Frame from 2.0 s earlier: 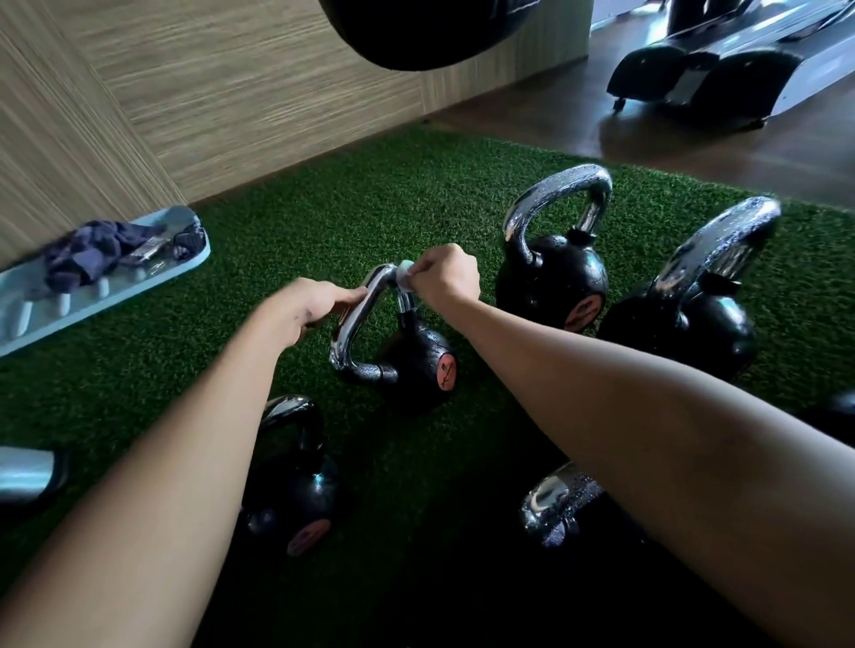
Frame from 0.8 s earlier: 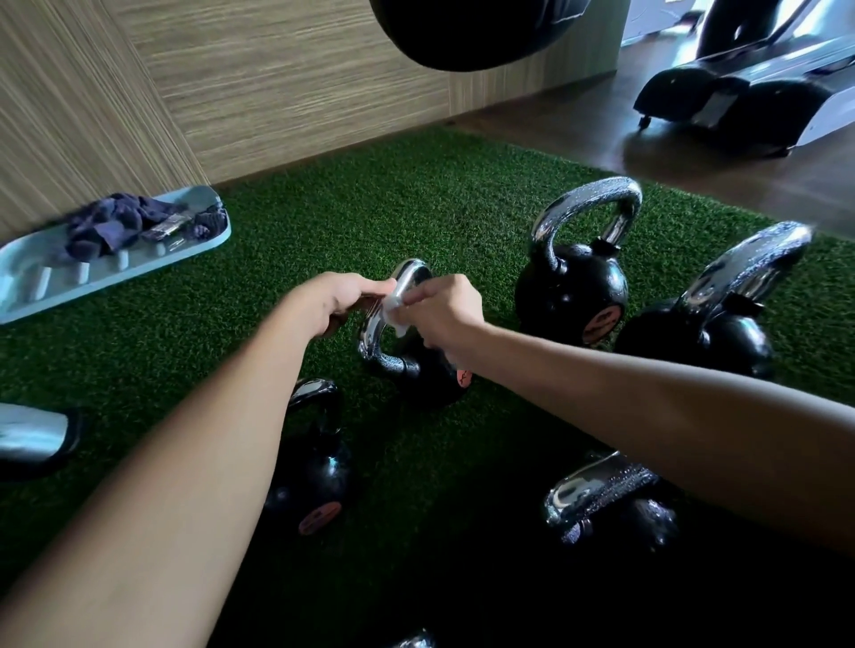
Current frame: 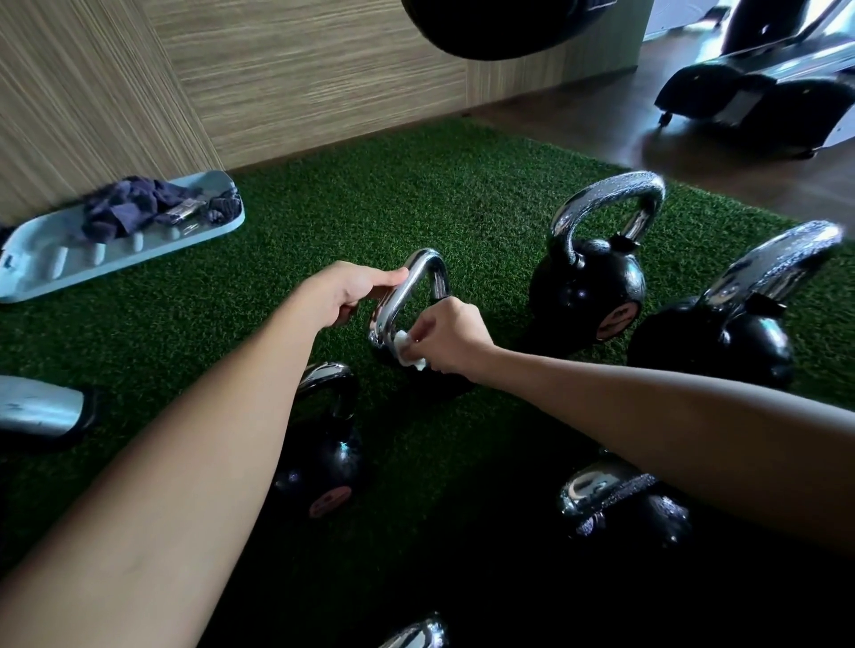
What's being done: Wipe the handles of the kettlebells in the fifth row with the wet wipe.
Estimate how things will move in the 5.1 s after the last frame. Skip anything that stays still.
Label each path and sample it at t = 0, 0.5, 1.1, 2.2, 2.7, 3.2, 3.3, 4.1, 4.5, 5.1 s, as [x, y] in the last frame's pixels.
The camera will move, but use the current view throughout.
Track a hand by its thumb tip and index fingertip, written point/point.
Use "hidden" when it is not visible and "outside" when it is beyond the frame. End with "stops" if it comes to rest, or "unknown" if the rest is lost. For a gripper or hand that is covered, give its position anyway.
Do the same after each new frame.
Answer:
white wet wipe: [407, 350] [407, 338] [396, 344] [418, 294] [430, 287] [450, 291] [458, 306] [556, 299] [545, 297] [513, 299]
small black kettlebell with chrome handle: [423, 329] [423, 329] [419, 331] [423, 334] [433, 333] [445, 332] [451, 332] [463, 330] [477, 329] [470, 333]
left hand: [410, 271]/[384, 293] [410, 272]/[390, 275] [402, 280]/[388, 283] [388, 313]/[377, 300] [403, 304]/[393, 291] [428, 295]/[418, 289] [436, 293]/[427, 287] [438, 266]/[454, 273] [512, 291]/[453, 297] [469, 320]/[436, 276]
right hand: [397, 348]/[411, 347] [403, 337]/[410, 329] [386, 342]/[391, 332] [408, 306]/[416, 298] [417, 294]/[421, 295] [447, 286]/[463, 295] [475, 286]/[480, 287] [550, 291]/[564, 299] [538, 292]/[552, 295] [505, 296]/[518, 291]

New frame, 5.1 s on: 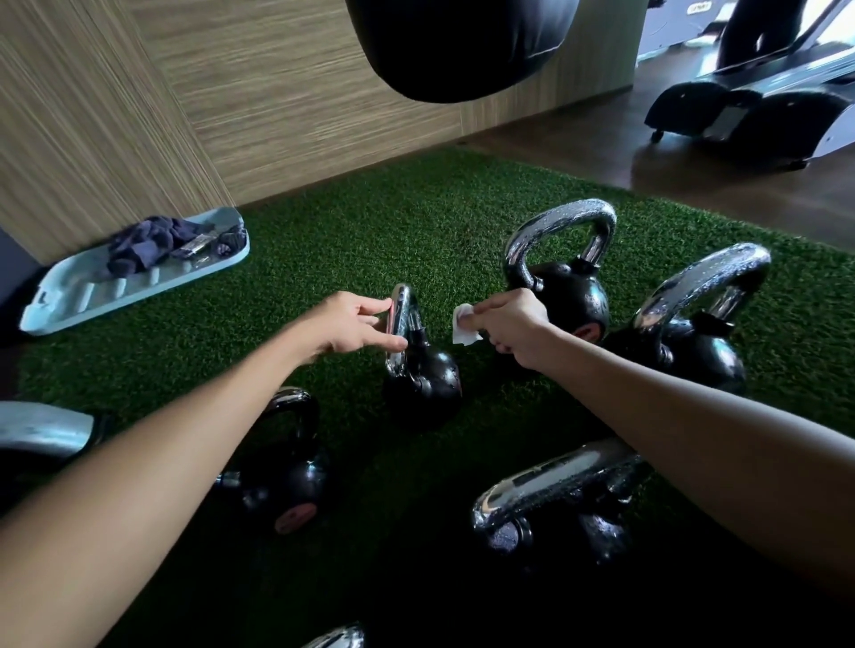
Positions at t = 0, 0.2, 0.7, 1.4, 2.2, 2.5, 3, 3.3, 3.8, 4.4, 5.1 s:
white wet wipe: [465, 325] [457, 318] [407, 324] [363, 314] [352, 340] [360, 358] [369, 363] [366, 354] [381, 339] [398, 322] [443, 332]
small black kettlebell with chrome handle: [419, 358] [413, 357] [392, 359] [383, 359] [387, 360] [390, 361] [392, 361] [389, 361] [396, 361] [400, 360] [403, 353]
left hand: [412, 346]/[392, 305] [395, 339]/[382, 300] [353, 349]/[352, 312] [333, 353]/[339, 319] [345, 354]/[348, 316] [349, 345]/[352, 314] [351, 345]/[354, 309] [348, 349]/[350, 312] [364, 348]/[363, 309] [366, 346]/[368, 308] [380, 341]/[372, 317]
right hand: [456, 321]/[469, 317] [452, 313]/[463, 312] [408, 314]/[413, 314] [358, 314]/[363, 303] [347, 335]/[354, 327] [359, 360]/[364, 350] [366, 366]/[365, 360] [362, 356]/[368, 349] [376, 333]/[369, 327] [391, 321]/[400, 323] [441, 331]/[450, 322]

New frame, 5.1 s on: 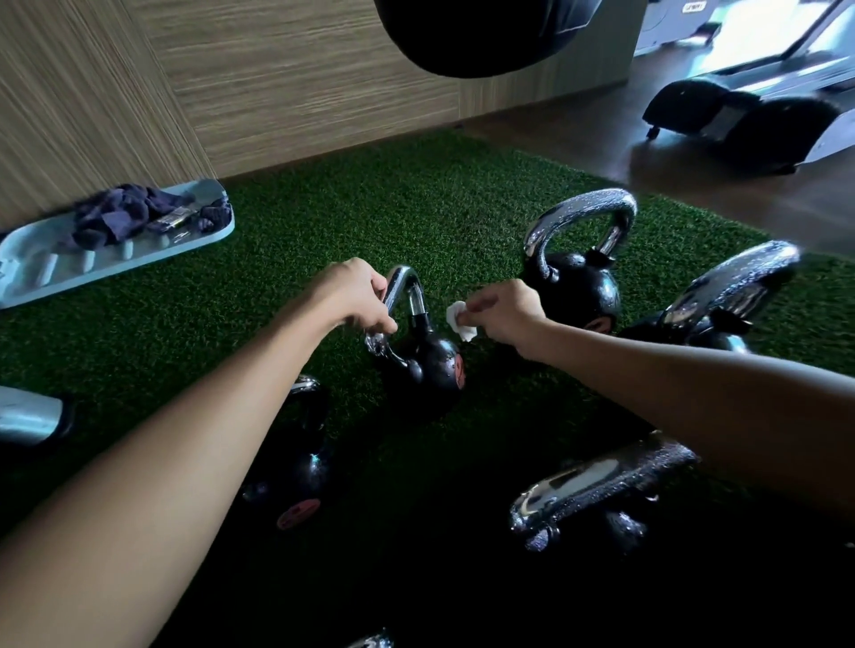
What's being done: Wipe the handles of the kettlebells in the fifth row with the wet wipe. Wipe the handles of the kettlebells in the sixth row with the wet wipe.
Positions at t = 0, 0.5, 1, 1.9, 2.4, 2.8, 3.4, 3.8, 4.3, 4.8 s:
white wet wipe: [460, 321] [534, 335] [665, 414] [685, 471] [654, 465] [642, 506] [731, 433] [700, 438] [620, 501] [683, 443]
small black kettlebell with chrome handle: [418, 342] [426, 351] [450, 365] stops
medium black kettlebell with chrome handle: [596, 512] [596, 512] [596, 512] [612, 540] [608, 570] [618, 572] [681, 578] [681, 578] [658, 570] [690, 522]
left hand: [397, 329]/[386, 302] [386, 338]/[417, 283] [650, 483]/[611, 447] [597, 511]/[580, 457] [558, 543]/[527, 470] [548, 532]/[522, 469] [755, 497]/[707, 404] [741, 483]/[688, 405] [664, 524]/[607, 457] [701, 454]/[695, 397]
right hand: [458, 320]/[466, 311] [530, 334]/[539, 324] [661, 406]/[671, 396] [682, 465]/[667, 455] [658, 470]/[661, 468] [642, 510]/[641, 497] [751, 443]/[741, 419] [721, 456]/[690, 436] [631, 487]/[598, 434] [721, 454]/[683, 408]

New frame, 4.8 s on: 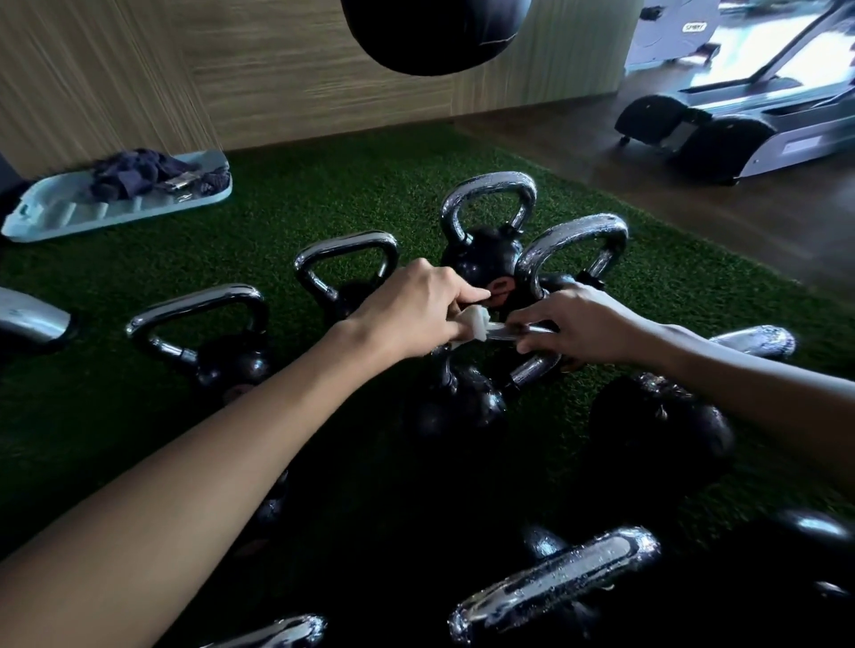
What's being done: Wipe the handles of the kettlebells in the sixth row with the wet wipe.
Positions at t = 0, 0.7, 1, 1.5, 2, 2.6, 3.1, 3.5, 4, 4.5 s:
white wet wipe: [472, 323] [450, 347] [438, 359] [384, 306] [441, 307] [507, 349] [465, 317] [501, 319] [449, 343] [434, 328]
medium black kettlebell with chrome handle: [477, 381] [483, 382] [482, 383] [431, 394] [441, 395] [443, 391] [441, 382] [442, 380] [430, 371] [414, 366]
left hand: [477, 328]/[486, 296] [462, 360]/[446, 332] [447, 367]/[438, 342] [386, 320]/[385, 288] [451, 320]/[441, 293] [417, 344]/[395, 343] [434, 365]/[396, 394] [452, 341]/[456, 296] [420, 329]/[435, 289] [395, 325]/[412, 291]
right hand: [512, 344]/[502, 318] [534, 344]/[527, 324] [531, 344]/[520, 322] [436, 347]/[433, 333] [447, 309]/[439, 298] [506, 342]/[511, 340] [466, 314]/[470, 310] [496, 317]/[505, 314] [454, 330]/[454, 332] [436, 313]/[440, 310]

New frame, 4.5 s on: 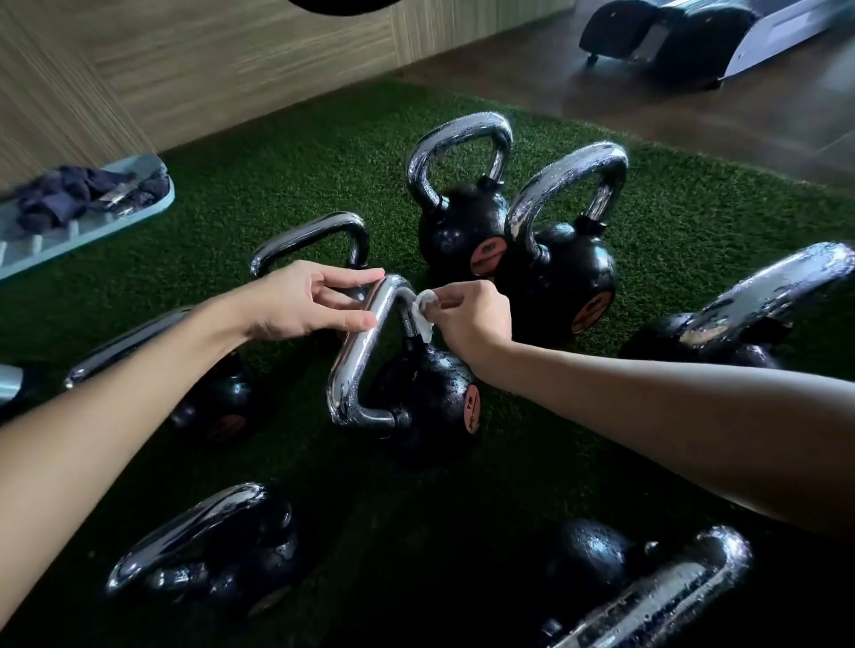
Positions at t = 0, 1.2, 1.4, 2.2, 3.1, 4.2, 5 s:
white wet wipe: [423, 314] [349, 343] [330, 404] [383, 403] [387, 302] [455, 325] [507, 306]
medium black kettlebell with chrome handle: [407, 370] [375, 380] [375, 377] [382, 379] [428, 385] [463, 383] [481, 379]
left hand: [376, 325]/[389, 278] [345, 327]/[363, 283] [340, 327]/[359, 283] [352, 327]/[361, 284] [401, 311]/[397, 292] [472, 330]/[460, 307] [519, 308]/[506, 295]
right hand: [423, 298]/[426, 293] [350, 334]/[361, 333] [334, 392]/[341, 392] [392, 390]/[390, 382] [402, 298]/[398, 287] [488, 369]/[512, 282] [531, 363]/[530, 286]

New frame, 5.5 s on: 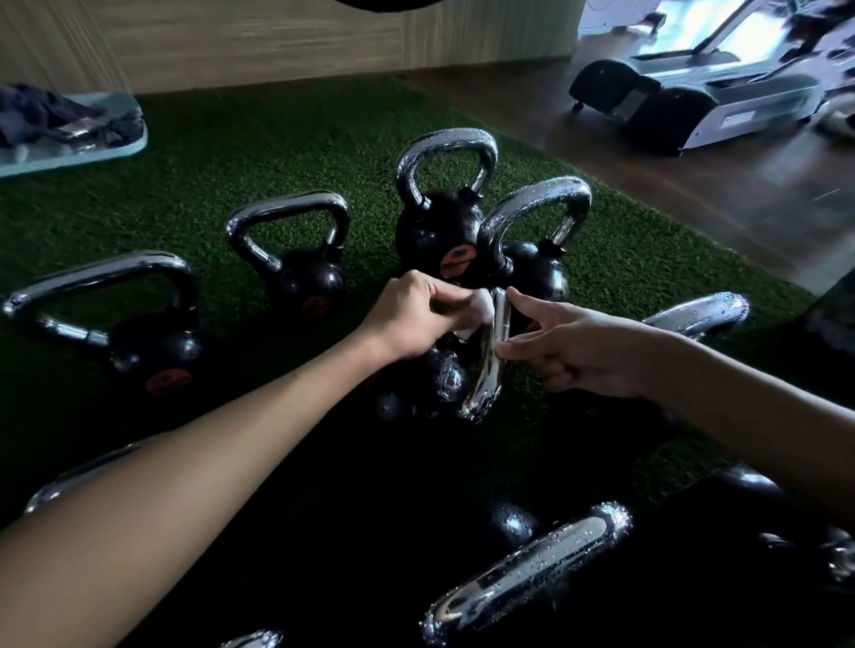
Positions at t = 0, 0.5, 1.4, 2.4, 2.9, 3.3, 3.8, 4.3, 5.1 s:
white wet wipe: [478, 310] [475, 333] [372, 343] [409, 302] [392, 362] [347, 382] [306, 367] [306, 334] [353, 301]
medium black kettlebell with chrome handle: [444, 361] [439, 368] [421, 368] [402, 364] [382, 363] [370, 362] [350, 359] [339, 352] [345, 353]
left hand: [485, 319]/[479, 303] [482, 340]/[478, 321] [385, 351]/[379, 334] [406, 321]/[398, 262] [361, 355]/[364, 301] [341, 351]/[350, 297] [295, 333]/[311, 291] [284, 328]/[296, 295] [302, 328]/[309, 291]
right hand: [500, 358]/[496, 291] [496, 359]/[490, 290] [460, 345]/[471, 281] [407, 308]/[405, 306] [383, 370]/[388, 349] [348, 381]/[355, 386] [312, 377]/[308, 372] [292, 345]/[297, 334] [345, 300]/[359, 295]

